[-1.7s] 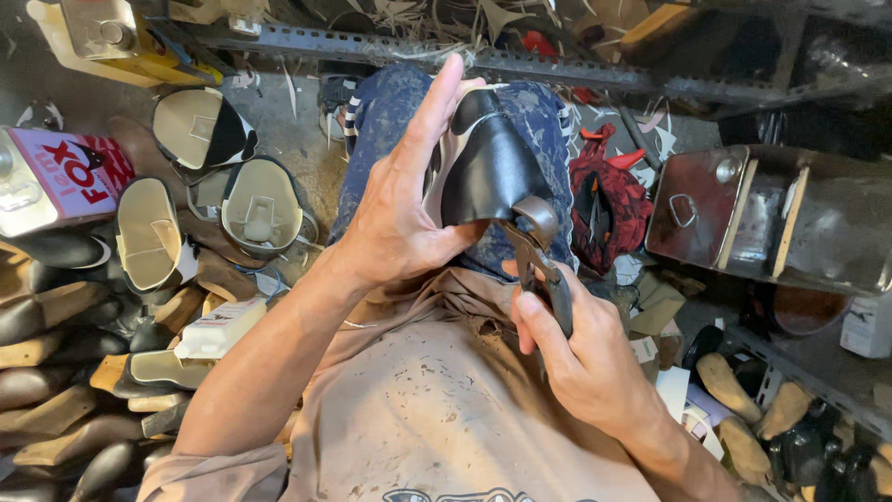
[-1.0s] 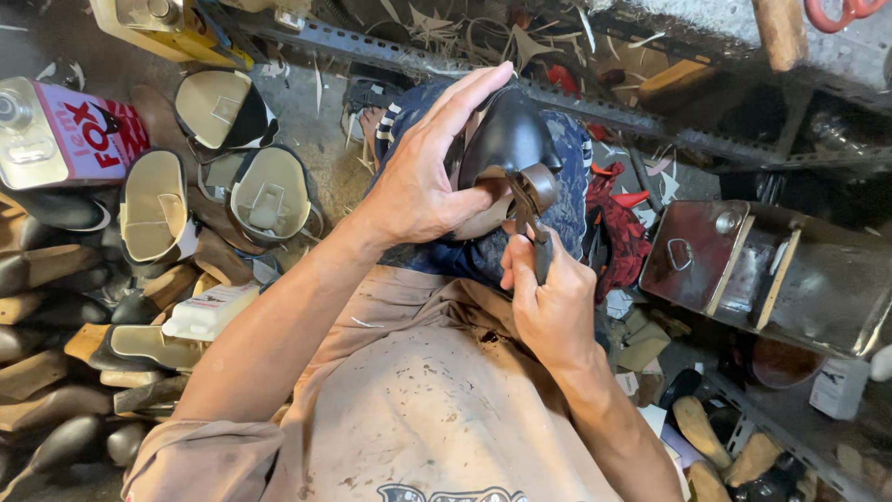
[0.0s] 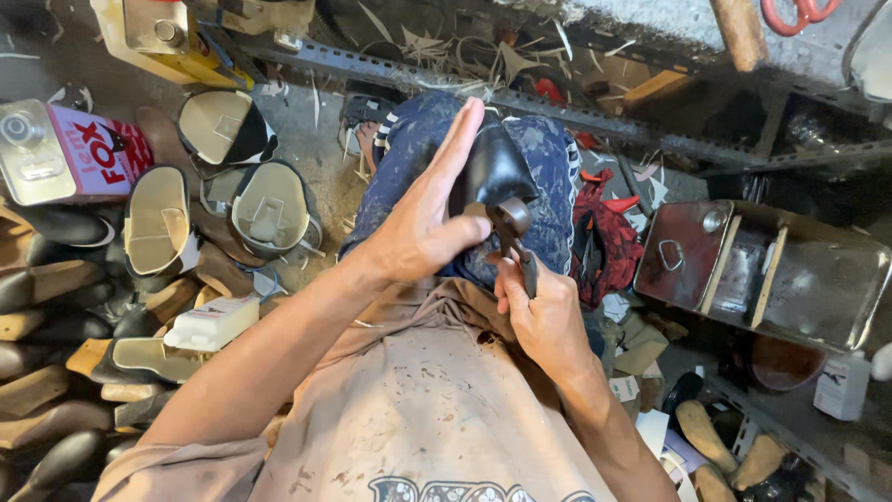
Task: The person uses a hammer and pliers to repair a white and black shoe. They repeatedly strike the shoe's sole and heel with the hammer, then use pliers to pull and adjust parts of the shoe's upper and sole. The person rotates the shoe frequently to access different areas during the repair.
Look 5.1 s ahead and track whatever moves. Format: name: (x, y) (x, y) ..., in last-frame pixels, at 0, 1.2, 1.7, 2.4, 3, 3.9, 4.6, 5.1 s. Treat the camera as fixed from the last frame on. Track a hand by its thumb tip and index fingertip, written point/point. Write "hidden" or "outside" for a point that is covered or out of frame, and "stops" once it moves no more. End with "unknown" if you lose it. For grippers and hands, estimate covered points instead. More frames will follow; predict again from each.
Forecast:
white and black shoe: (491, 167) (471, 233) (471, 233) (495, 170) (492, 206) (502, 171) (500, 161) (498, 149)
dark metal pliers: (519, 251) (576, 248) (540, 197) (578, 273) (608, 281) (528, 252) (535, 219) (530, 210)
left hand: (478, 229)/(476, 111) (513, 167)/(503, 135) (500, 200)/(500, 126) (503, 200)/(516, 150) (453, 240)/(472, 208) (481, 207)/(495, 172) (483, 182)/(493, 141) (482, 171)/(492, 133)
right hand: (507, 266)/(490, 267) (565, 273)/(556, 249) (540, 228)/(555, 162) (559, 296)/(567, 261) (591, 294)/(581, 275) (515, 275)/(509, 256) (528, 250)/(529, 266) (527, 239)/(526, 255)

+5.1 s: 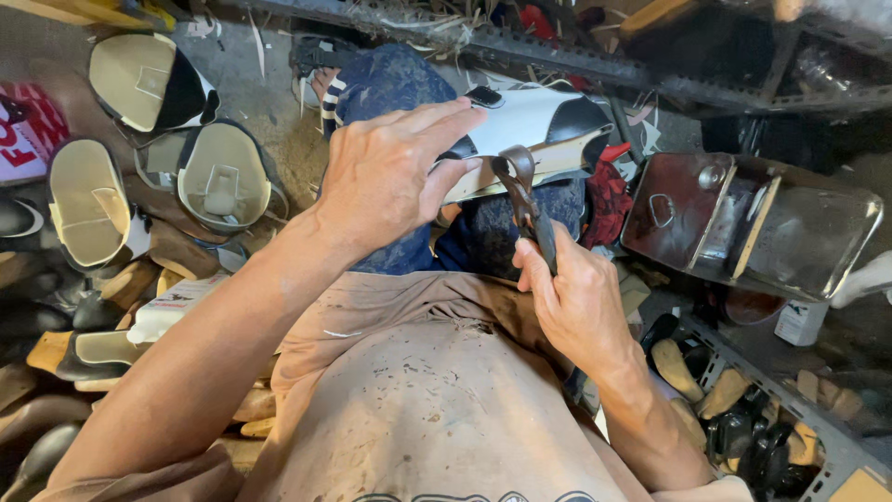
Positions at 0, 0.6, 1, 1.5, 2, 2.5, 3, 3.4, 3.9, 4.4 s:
white and black shoe: (491, 137) (491, 132) (494, 136) (497, 147) (512, 146) (502, 146) (514, 154) (507, 138) stops
dark metal pliers: (528, 209) (523, 205) (524, 210) (523, 228) (527, 222) (537, 238) (543, 230) (545, 208) (540, 207) (537, 209)
left hand: (471, 163)/(482, 116) (471, 167)/(484, 116) (471, 172)/(477, 95) (461, 216)/(492, 118) (478, 190)/(519, 143) (470, 179)/(512, 125) (479, 186)/(515, 150) (477, 175)/(515, 120) (480, 178)/(515, 104) (495, 179)/(515, 95)
right hand: (526, 245)/(524, 260) (518, 233)/(510, 224) (517, 235)/(508, 228) (520, 254)/(516, 249) (525, 250)/(527, 247) (539, 275)/(537, 272) (536, 264)/(534, 270) (539, 237)/(538, 252) (532, 233)/(525, 231) (531, 234)/(524, 230)

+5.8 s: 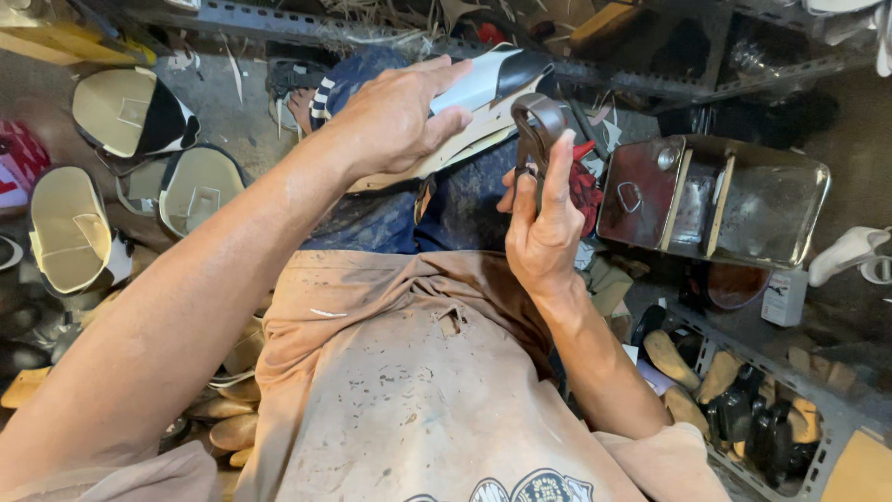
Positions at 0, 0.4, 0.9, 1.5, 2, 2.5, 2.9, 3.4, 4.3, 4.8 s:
white and black shoe: (453, 123) (452, 121) (481, 125) (478, 130) (491, 119) (461, 134) (445, 138) (439, 142) (442, 127) (428, 140)
dark metal pliers: (534, 153) (517, 152) (544, 173) (543, 172) (535, 184) (543, 174) (555, 137) (535, 154) (504, 233) (484, 209)
left hand: (467, 118)/(468, 59) (455, 135)/(468, 65) (483, 141)/(514, 81) (480, 148)/(516, 83) (485, 161)/(517, 79) (513, 100)/(512, 50) (496, 109)/(507, 52) (456, 149)/(510, 52) (421, 160)/(432, 107) (407, 180)/(415, 139)
right hand: (526, 182)/(568, 145) (515, 183)/(546, 143) (544, 192)/(543, 164) (540, 195)/(543, 181) (531, 203)/(526, 196) (532, 204)/(529, 169) (547, 171)/(594, 126) (522, 183)/(570, 145) (489, 249)/(484, 244) (498, 229)/(493, 199)

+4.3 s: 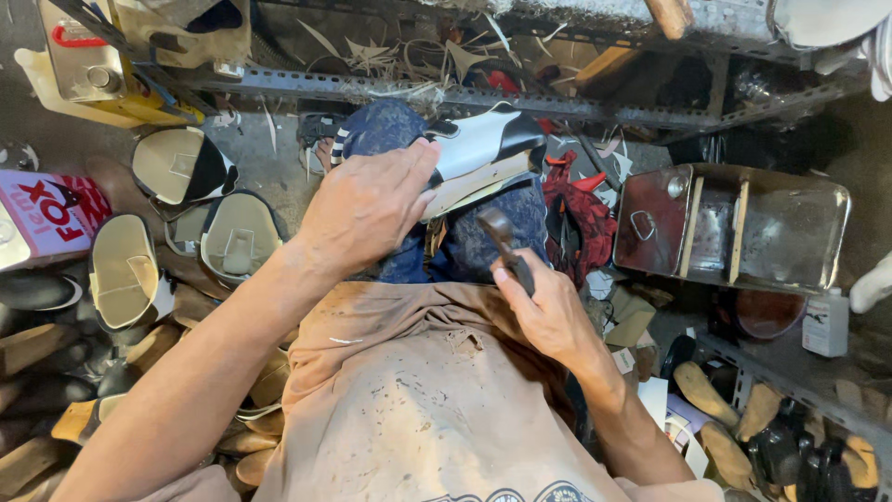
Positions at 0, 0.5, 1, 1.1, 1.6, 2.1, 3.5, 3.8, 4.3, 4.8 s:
white and black shoe: (449, 165) (436, 176) (438, 174) (437, 172) (447, 175) (452, 166) (463, 164) (463, 157) (473, 165) (470, 153)
dark metal pliers: (511, 258) (491, 237) (486, 217) (491, 214) (485, 236) (481, 247) (507, 218) (512, 208) (513, 224) (522, 206)
left hand: (431, 194)/(439, 148) (418, 213)/(425, 176) (410, 200)/(421, 168) (410, 196)/(421, 164) (416, 210)/(424, 172) (431, 197)/(433, 154) (454, 201)/(453, 151) (444, 191)/(451, 149) (463, 202)/(461, 152) (462, 186)/(461, 137)
right hand: (497, 273)/(493, 269) (505, 254)/(500, 227) (500, 231)/(497, 205) (501, 220)/(496, 200) (488, 248)/(500, 250) (496, 264)/(495, 247) (514, 232)/(534, 234) (513, 222)/(522, 215) (516, 240)/(529, 243) (524, 219)/(543, 226)

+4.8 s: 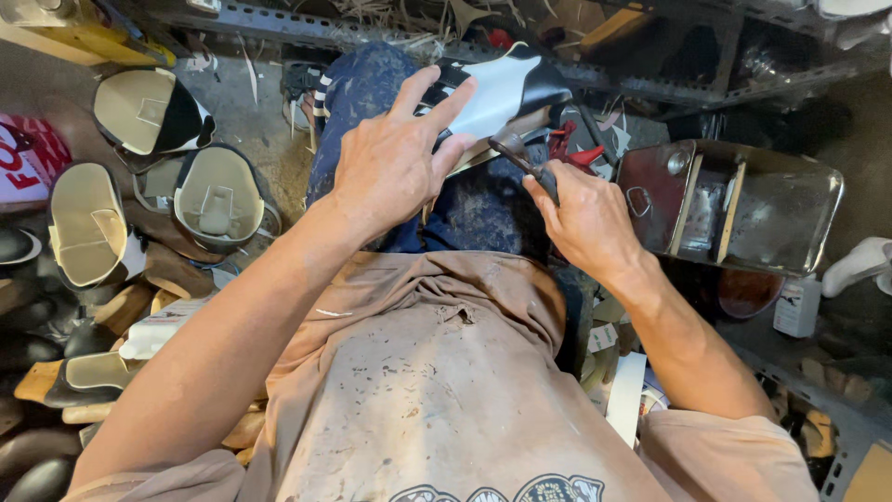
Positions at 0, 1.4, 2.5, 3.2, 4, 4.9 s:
white and black shoe: (481, 105) (447, 152) (443, 146) (442, 155) (447, 157) (451, 151)
dark metal pliers: (530, 169) (494, 270) stops
cobbler's hammer with wooden handle: hidden outside (488, 97) (495, 129) (478, 119) (492, 178)
left hand: (470, 141)/(471, 86) (432, 123)/(415, 109) (430, 126)/(418, 113) (424, 152)/(411, 115) (434, 162)/(415, 119) (476, 209)/(417, 129)
right hand: (531, 183)/(551, 192) outside (478, 116)/(484, 114) (479, 143)/(493, 147) (468, 137)/(481, 132) (485, 189)/(496, 189)

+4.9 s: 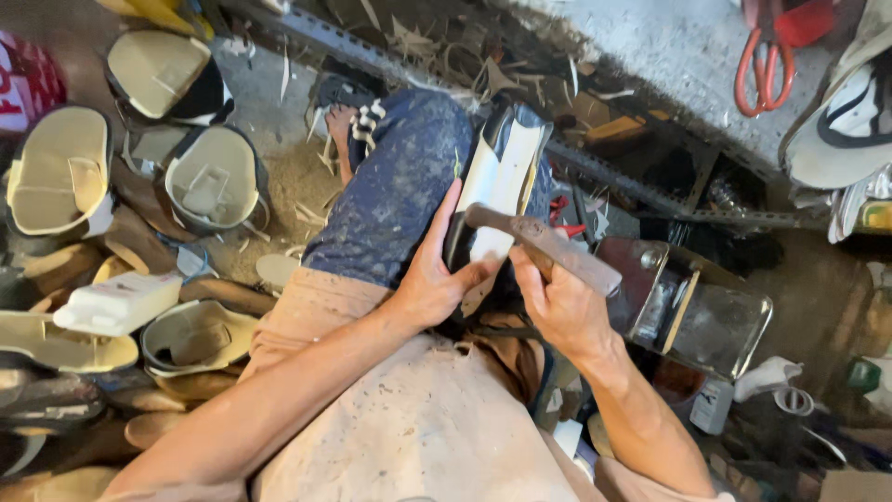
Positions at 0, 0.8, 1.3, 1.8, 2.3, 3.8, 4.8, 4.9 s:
white and black shoe: (491, 209) (494, 210) (494, 209) (489, 215) (472, 199) (481, 216) (478, 219) (473, 216)
cobbler's hammer with wooden handle: (541, 248) (542, 283) (556, 273) (571, 179) (660, 249) (674, 273) (671, 282) (677, 281)
left hand: (502, 266)/(463, 181) (492, 264)/(461, 180) (497, 265)/(465, 176) (492, 265)/(465, 175) (447, 248)/(457, 190) (459, 267)/(454, 222) (437, 211)/(432, 192) (432, 213)/(427, 197)
right hand: (518, 251)/(524, 253) (519, 280)/(524, 271) (534, 272)/(538, 261) (543, 185)/(547, 193) (619, 256)/(613, 242) (638, 269)/(618, 290) (631, 276)/(618, 272) (635, 268)/(626, 266)

